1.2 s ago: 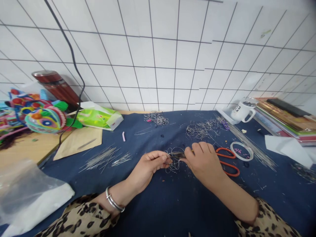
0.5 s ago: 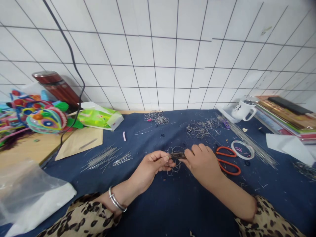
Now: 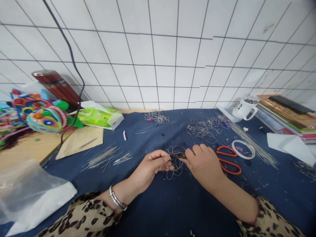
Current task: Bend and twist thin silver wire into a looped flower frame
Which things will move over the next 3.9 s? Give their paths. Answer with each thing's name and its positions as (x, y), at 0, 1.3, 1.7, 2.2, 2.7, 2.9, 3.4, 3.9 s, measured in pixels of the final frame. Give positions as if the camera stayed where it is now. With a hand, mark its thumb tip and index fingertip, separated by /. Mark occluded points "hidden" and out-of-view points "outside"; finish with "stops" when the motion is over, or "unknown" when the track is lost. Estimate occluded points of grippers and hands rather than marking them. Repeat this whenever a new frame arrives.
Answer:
left hand: (169, 157)/(170, 159) (174, 164)/(172, 161) (168, 158)/(170, 157) stops

